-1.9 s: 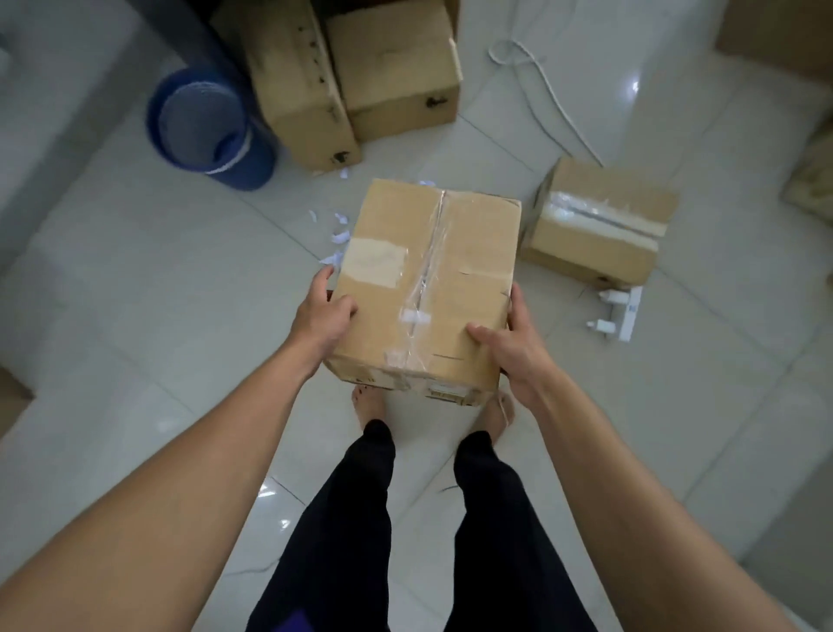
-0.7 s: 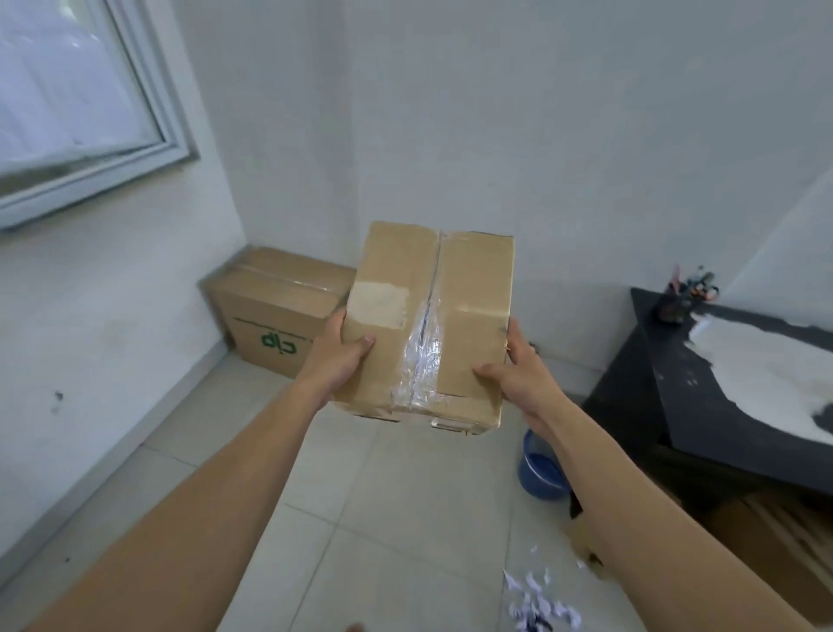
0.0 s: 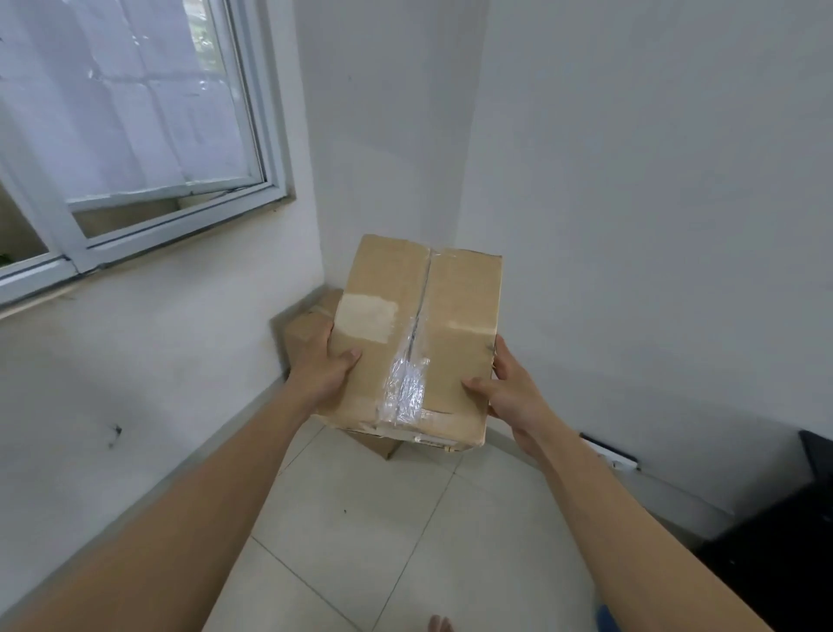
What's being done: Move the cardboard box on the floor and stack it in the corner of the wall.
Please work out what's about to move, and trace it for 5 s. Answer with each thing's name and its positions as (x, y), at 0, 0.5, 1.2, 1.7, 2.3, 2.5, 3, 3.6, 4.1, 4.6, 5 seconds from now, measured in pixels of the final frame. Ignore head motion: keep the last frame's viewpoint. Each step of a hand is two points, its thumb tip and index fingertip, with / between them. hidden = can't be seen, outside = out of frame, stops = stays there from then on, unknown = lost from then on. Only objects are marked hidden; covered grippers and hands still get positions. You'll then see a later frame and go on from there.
cardboard box with clear tape and torn patch: (416, 340) (368, 302) (340, 292) (346, 304) (355, 335) (357, 351) (350, 326) (340, 323) (340, 323) (340, 323) hidden
left hand: (359, 345)/(350, 317) (324, 285)/(315, 266) (285, 253)/(287, 245) (293, 255)/(300, 244) (305, 283)/(309, 274) (305, 295)/(311, 289) (300, 282)/(304, 278) (317, 290)/(322, 291) (358, 323)/(363, 328) (427, 450)/(440, 456) (499, 598)/(518, 611)
right hand: (468, 379)/(471, 333) (411, 295)/(408, 265) (349, 270)/(351, 253) (350, 275)/(357, 262) (348, 310)/(365, 302) (347, 319)/(363, 313) (329, 300)/(354, 298) (328, 305)/(338, 312) (367, 337)/(374, 345) (431, 495)/(441, 505) outside

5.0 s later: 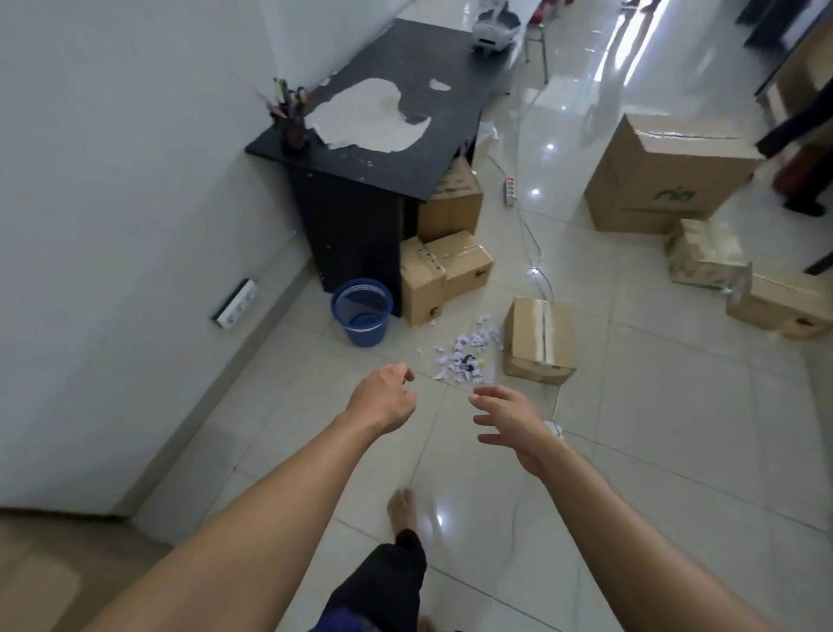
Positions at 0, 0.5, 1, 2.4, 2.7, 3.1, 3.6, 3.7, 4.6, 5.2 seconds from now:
cardboard box with white tape strips: (539, 339) (539, 339) (539, 339) (543, 327) (545, 302) (541, 254) (505, 229) (495, 237) (306, 316) outside
left hand: (405, 389)/(409, 376) (487, 302)/(488, 297) (548, 268)/(545, 267) (525, 326)/(517, 321) (525, 298)/(516, 295) (522, 252)/(510, 252) (477, 210)/(466, 217) (465, 215)/(454, 223) (231, 359)/(218, 351) outside
right hand: (470, 397)/(471, 394) (558, 322)/(558, 326) (612, 284)/(608, 289) (564, 339)/(572, 338) (570, 311)/(580, 310) (575, 258)/(579, 254) (545, 206)/(545, 212) (532, 208)/(534, 219) (340, 267)/(353, 267) (3, 395)/(21, 373)

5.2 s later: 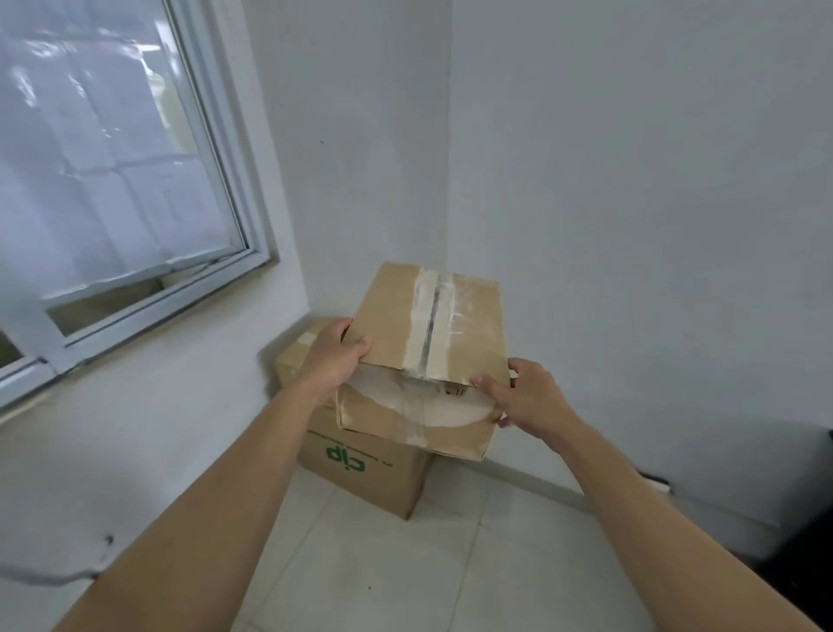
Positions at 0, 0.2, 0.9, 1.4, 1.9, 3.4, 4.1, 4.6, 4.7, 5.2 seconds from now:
cardboard box with white tape strips: (424, 358) (409, 335) (383, 331) (388, 353) (384, 379) (378, 373) stops
left hand: (370, 334)/(364, 320) (359, 315)/(357, 305) (337, 314)/(339, 303) (335, 339)/(343, 325) (332, 374)/(333, 364) (450, 391)/(456, 391) outside outside outside outside
right hand: (472, 373)/(486, 372) (451, 343)/(466, 340) (393, 335)/(408, 331) (384, 357)/(398, 350) (373, 404)/(384, 377) (468, 404)/(481, 404) outside outside outside outside

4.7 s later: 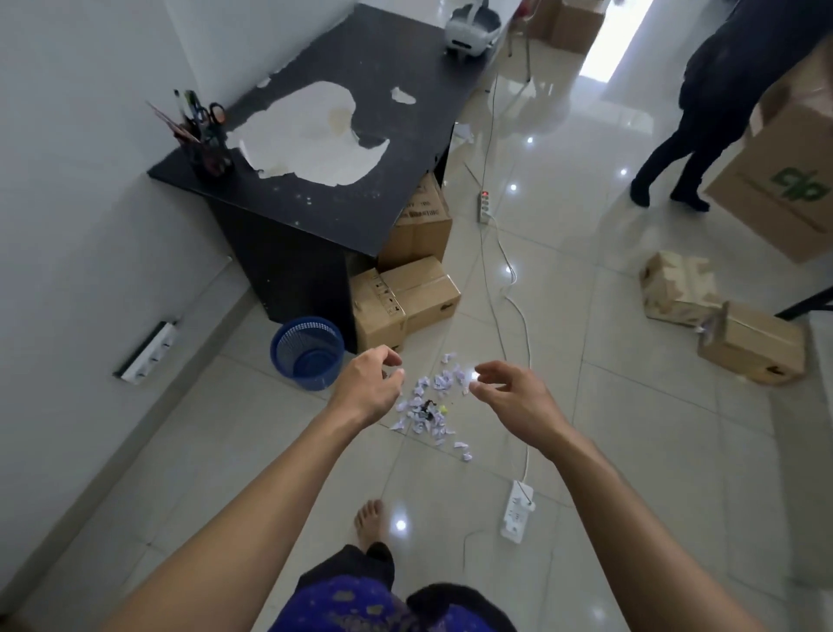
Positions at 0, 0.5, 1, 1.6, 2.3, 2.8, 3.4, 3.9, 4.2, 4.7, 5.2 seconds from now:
PICO cardboard box with handling symbols: (376, 310) (376, 310) (376, 310) (367, 309) (379, 347) (398, 354) (404, 383) (252, 450) outside outside hidden
left hand: (401, 368)/(399, 361) (407, 276)/(401, 269) (420, 283)/(408, 282) (388, 312)/(378, 314) (394, 344)/(389, 350) (389, 311)/(380, 321) (366, 326)/(369, 358) (257, 470)/(261, 436) outside unknown
right hand: (471, 381)/(473, 370) (463, 270)/(463, 266) (455, 267)/(450, 264) (416, 305)/(415, 304) (402, 325)/(407, 304) (415, 311)/(417, 317) (407, 275)/(421, 323) (308, 382)/(310, 391) (102, 551)/(111, 554) outside unknown

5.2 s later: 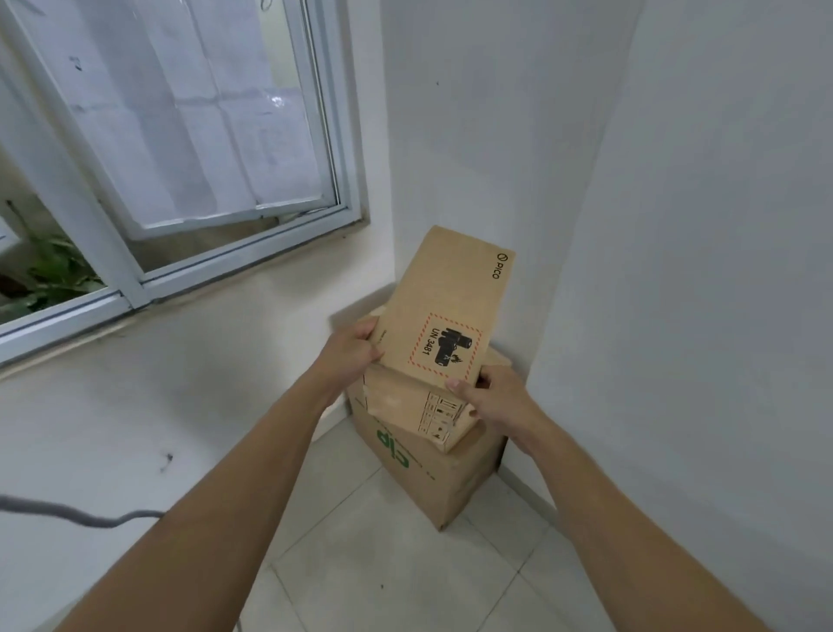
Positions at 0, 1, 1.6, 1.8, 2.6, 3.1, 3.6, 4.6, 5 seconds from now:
PICO cardboard box with handling symbols: (440, 332) (409, 325) (410, 306) (401, 309) stops
left hand: (379, 347)/(402, 327) (357, 291)/(367, 289) (348, 276)/(363, 269) (347, 288)/(353, 287) (350, 291)/(352, 290) (400, 346)/(412, 341) (490, 547)/(513, 543) outside unknown
right hand: (448, 379)/(451, 372) (389, 298)/(392, 319) (372, 328)/(408, 332) (369, 321)/(404, 320) (367, 328)/(401, 316) (422, 373)/(446, 379) outside outside unknown

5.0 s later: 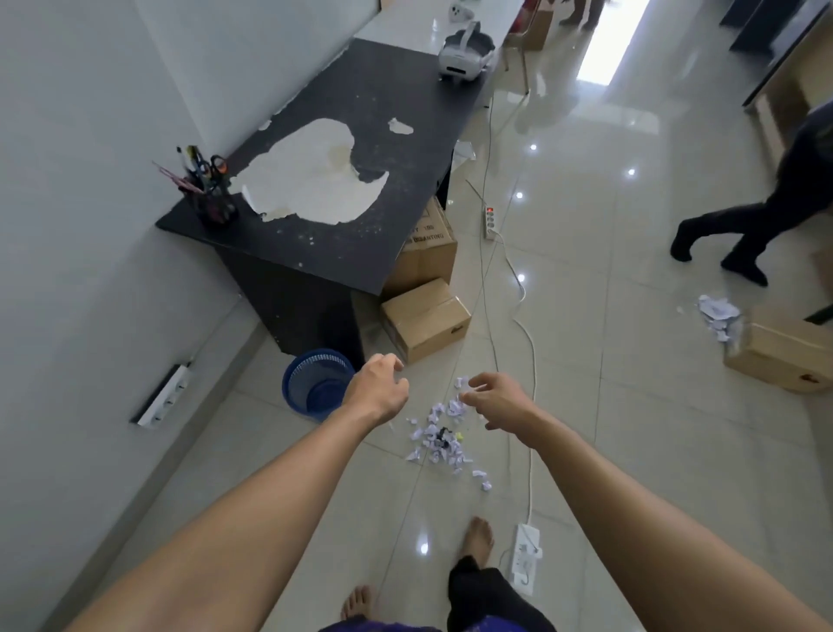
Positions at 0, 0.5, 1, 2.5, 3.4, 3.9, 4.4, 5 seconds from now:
PICO cardboard box: (426, 319) (426, 319) (426, 319) (422, 313) (465, 296) (460, 327) (409, 336) (185, 273)
left hand: (404, 375)/(400, 364) (438, 301)/(430, 293) (452, 248)/(445, 250) (420, 338)/(407, 345) (438, 286)/(434, 296) (430, 328)/(427, 337) (430, 363)/(404, 389) (269, 499)/(156, 566)
right hand: (461, 391)/(470, 382) (477, 296)/(480, 294) (488, 240)/(490, 243) (462, 317)/(467, 312) (484, 249)/(491, 252) (465, 256)/(472, 263) (419, 243)/(424, 253) (276, 72)/(246, 90)

